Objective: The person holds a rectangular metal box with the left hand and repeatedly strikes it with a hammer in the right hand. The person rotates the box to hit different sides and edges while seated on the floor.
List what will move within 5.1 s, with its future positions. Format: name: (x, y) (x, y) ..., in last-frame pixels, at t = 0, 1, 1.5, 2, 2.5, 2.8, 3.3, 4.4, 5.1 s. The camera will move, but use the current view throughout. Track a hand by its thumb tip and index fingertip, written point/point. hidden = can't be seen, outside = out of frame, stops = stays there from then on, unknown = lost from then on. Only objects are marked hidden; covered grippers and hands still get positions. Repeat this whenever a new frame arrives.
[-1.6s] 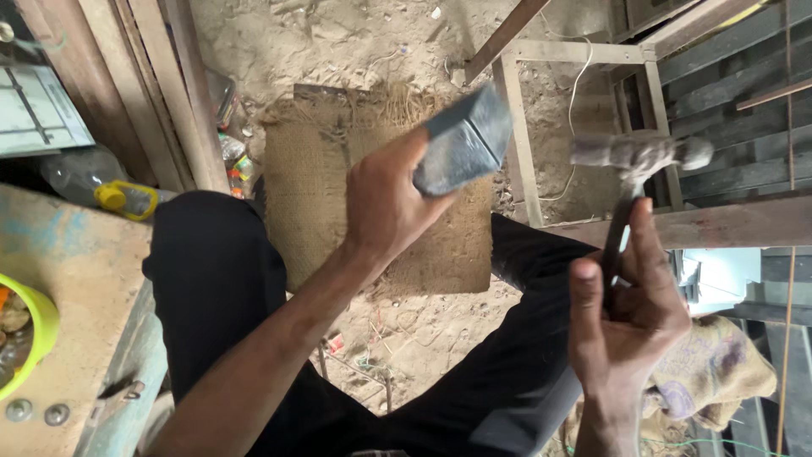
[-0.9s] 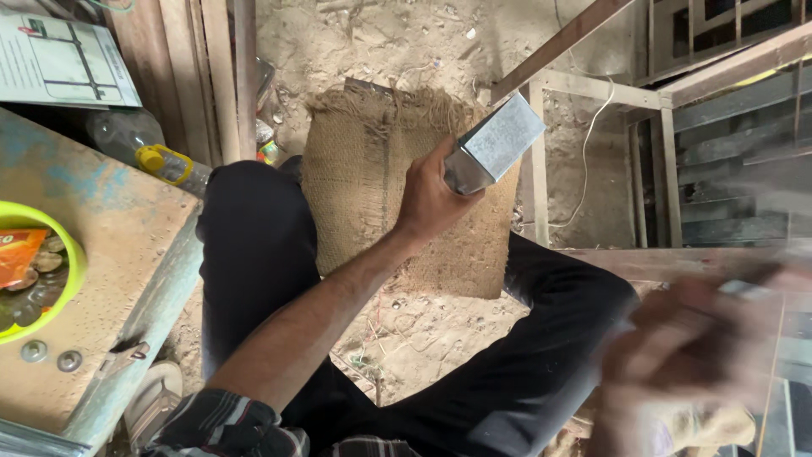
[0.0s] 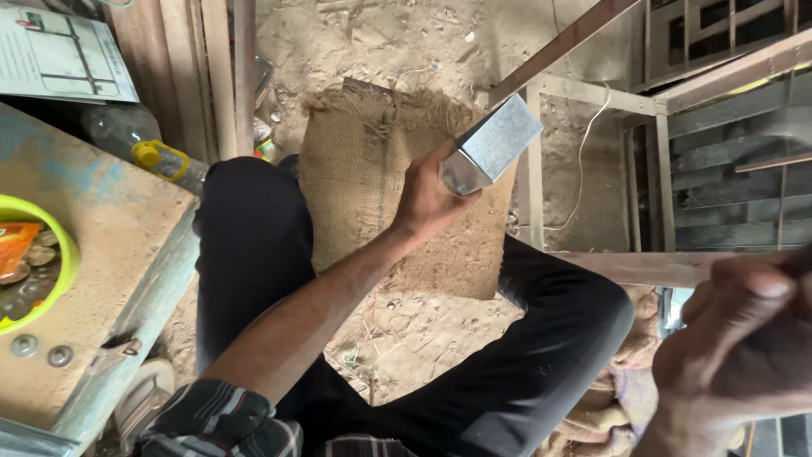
rectangular sheet-metal box: (491, 145) (492, 147) (447, 182) (427, 190) (426, 193) (429, 193) (432, 191) (430, 195) (428, 212)
ball-peen hammer: (797, 190) (663, 161) (667, 207) (727, 194) (667, 185) (631, 137) (686, 174) (665, 260) (625, 243)
left hand: (481, 195)/(469, 153) (481, 195)/(468, 148) (469, 203)/(469, 154) (459, 221)/(437, 167) (459, 222)/(433, 177) (462, 225)/(434, 168) (466, 225)/(441, 175) (459, 221)/(437, 170) (461, 218)/(449, 163)
right hand: (639, 273)/(656, 250) (623, 219)/(665, 186) (624, 257)/(673, 212) (641, 251)/(685, 212) (615, 231)/(657, 192) (592, 223)/(609, 179) (634, 246)/(675, 207) (613, 311)/(661, 286) (593, 290)/(637, 253)

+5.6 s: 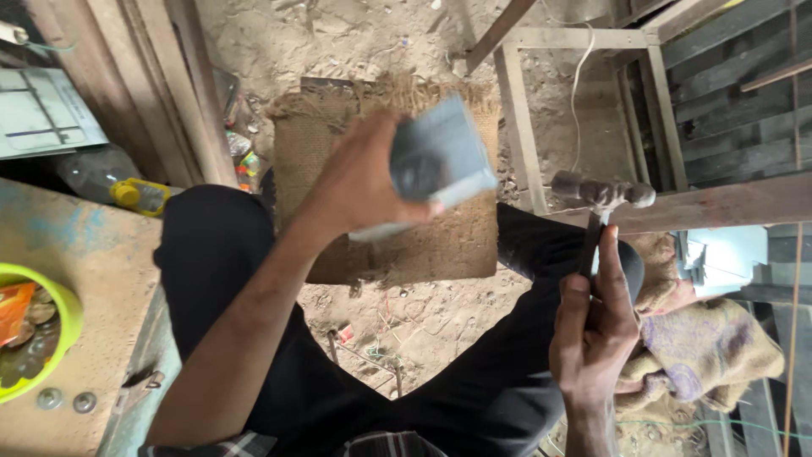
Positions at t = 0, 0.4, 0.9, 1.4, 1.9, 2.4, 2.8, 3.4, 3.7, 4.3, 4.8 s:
rectangular sheet-metal box: (434, 163) (411, 104) (407, 101) (410, 100) (412, 97) (424, 112) (420, 104) (412, 92) (410, 96) (423, 101) (420, 103)
ball-peen hammer: (598, 222) (531, 193) (724, 137) (574, 144) (521, 162) (515, 178) (494, 184) (480, 186) (476, 187) (500, 166) (491, 138)
left hand: (430, 217)/(404, 134) (432, 155)/(370, 77) (427, 154)/(371, 88) (426, 156)/(373, 87) (431, 153)/(370, 83) (453, 162)/(417, 105) (454, 153)/(420, 97) (443, 134)/(369, 73) (438, 128)/(367, 73) (441, 157)/(376, 80) (443, 161)/(374, 81)
right hand: (579, 279)/(612, 230) (532, 252)/(548, 203) (623, 207)/(667, 189) (560, 214)/(578, 174) (508, 207)/(531, 164) (505, 222)/(524, 184) (489, 223)/(502, 185) (479, 226)/(491, 187) (474, 228)/(486, 190) (494, 214)/(509, 178) (518, 201)/(512, 152)

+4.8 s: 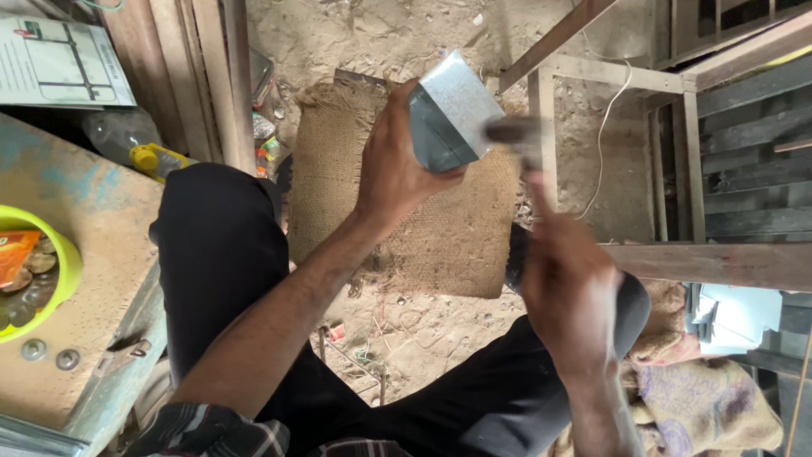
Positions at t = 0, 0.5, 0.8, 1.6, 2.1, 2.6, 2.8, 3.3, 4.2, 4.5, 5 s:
rectangular sheet-metal box: (455, 112) (457, 113) (459, 115) (459, 112) (462, 109) (466, 117) (459, 114) (464, 117) (435, 119) stops
ball-peen hammer: (527, 159) (512, 167) (507, 169) (616, 168) (575, 95) (559, 98) (522, 160) (543, 189) (624, 190) (636, 162) (580, 157)
left hand: (468, 173)/(413, 83) (467, 172)/(411, 82) (467, 174)/(413, 83) (466, 171)/(416, 82) (468, 171)/(416, 79) (468, 178)/(422, 84) (473, 174)/(421, 78) (472, 175)/(418, 80) (469, 173)/(475, 114) (441, 159)/(465, 122) (452, 160)/(462, 122)
right hand: (544, 227)/(547, 177) (537, 236)/(532, 190) (542, 231)/(531, 187) (593, 229)/(630, 196) (565, 179)/(580, 138) (565, 178)/(572, 136) (542, 218)/(532, 174) (558, 242)/(560, 209) (599, 244)/(633, 210) (612, 228)/(648, 193) (567, 222)/(588, 180)

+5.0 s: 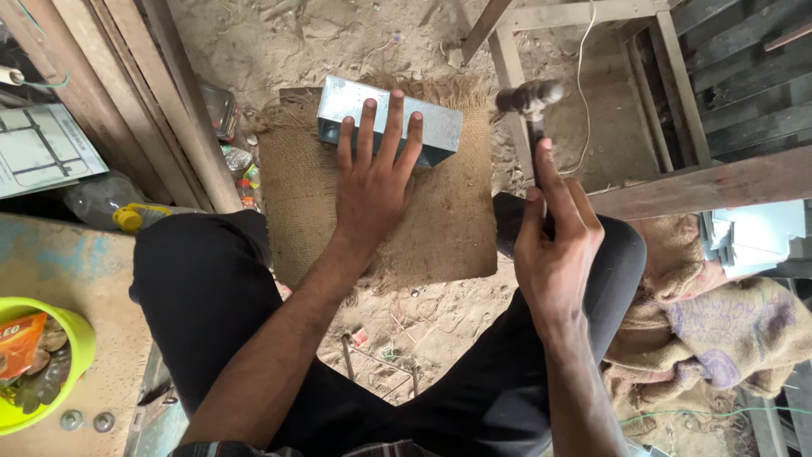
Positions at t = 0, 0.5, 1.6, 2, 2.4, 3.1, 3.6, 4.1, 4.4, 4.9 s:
rectangular sheet-metal box: (390, 121) (392, 138) (393, 149) (401, 143) (450, 152) (436, 156) (438, 154) (438, 158) (457, 171) (388, 191)
ball-peen hammer: (535, 127) (518, 176) (507, 179) (514, 182) (535, 174) (454, 107) (469, 99) (558, 82) (521, 126) (536, 141)
left hand: (416, 158)/(416, 118) (406, 155)/(408, 102) (376, 134)/(362, 122) (343, 102)/(366, 97) (471, 227)/(435, 105) (453, 221)/(414, 109) (448, 220)/(414, 112) (450, 222)/(413, 114) (470, 228)/(440, 121) (435, 242)/(423, 155)
right hand: (539, 195)/(548, 149) (511, 224)/(525, 185) (506, 225)/(517, 187) (509, 225)/(521, 186) (527, 221)/(545, 183) (499, 147)/(482, 107) (522, 153)/(501, 117) (574, 144)/(564, 105) (535, 180)/(533, 140) (546, 191)/(560, 159)

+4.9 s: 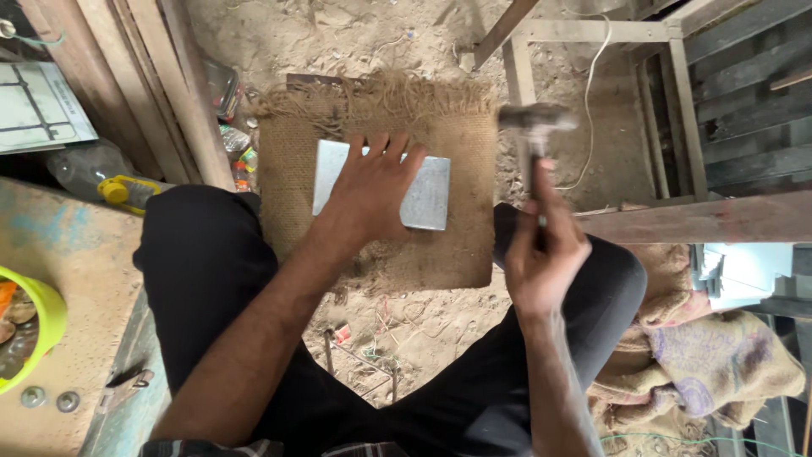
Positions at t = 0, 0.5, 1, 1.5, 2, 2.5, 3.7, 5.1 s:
rectangular sheet-metal box: (382, 185) (384, 190) (393, 171) (395, 202) (393, 200) (392, 199) (394, 202) (370, 115)
ball-peen hammer: (537, 149) (502, 175) (527, 171) (576, 231) (550, 240) (498, 246) (568, 176) (478, 200)
left hand: (424, 242)/(420, 152) (408, 257)/(425, 144) (424, 208)/(420, 137) (398, 195)/(414, 155) (397, 197)/(412, 159) (403, 202)/(416, 167) (420, 232)/(403, 174) (404, 141)/(393, 130)
right hand: (542, 201)/(559, 170) (505, 217)/(511, 181) (520, 221)/(538, 183) (554, 278)/(581, 244) (540, 291)/(563, 257) (510, 303)/(522, 262) (545, 240)/(578, 194) (492, 246)/(491, 206)

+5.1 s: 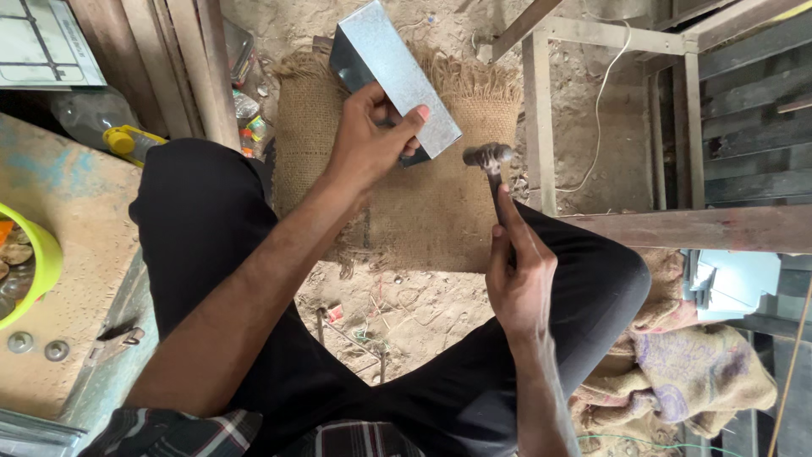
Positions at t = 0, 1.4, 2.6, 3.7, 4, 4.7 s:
rectangular sheet-metal box: (395, 84) (392, 80) (393, 71) (422, 78) (417, 85) (411, 88)
ball-peen hammer: (495, 182) (486, 175) (494, 195) (512, 157) (580, 155) (463, 163)
left hand: (426, 114)/(414, 103) (426, 105)/(418, 109) (425, 136)/(451, 84) (445, 139)/(370, 23) (435, 145)/(364, 42) (433, 149)/(368, 44)
right hand: (504, 229)/(508, 188) (499, 225)/(500, 179) (492, 237)/(509, 199) (508, 219)/(525, 169) (544, 216)/(575, 165) (480, 227)/(477, 171)

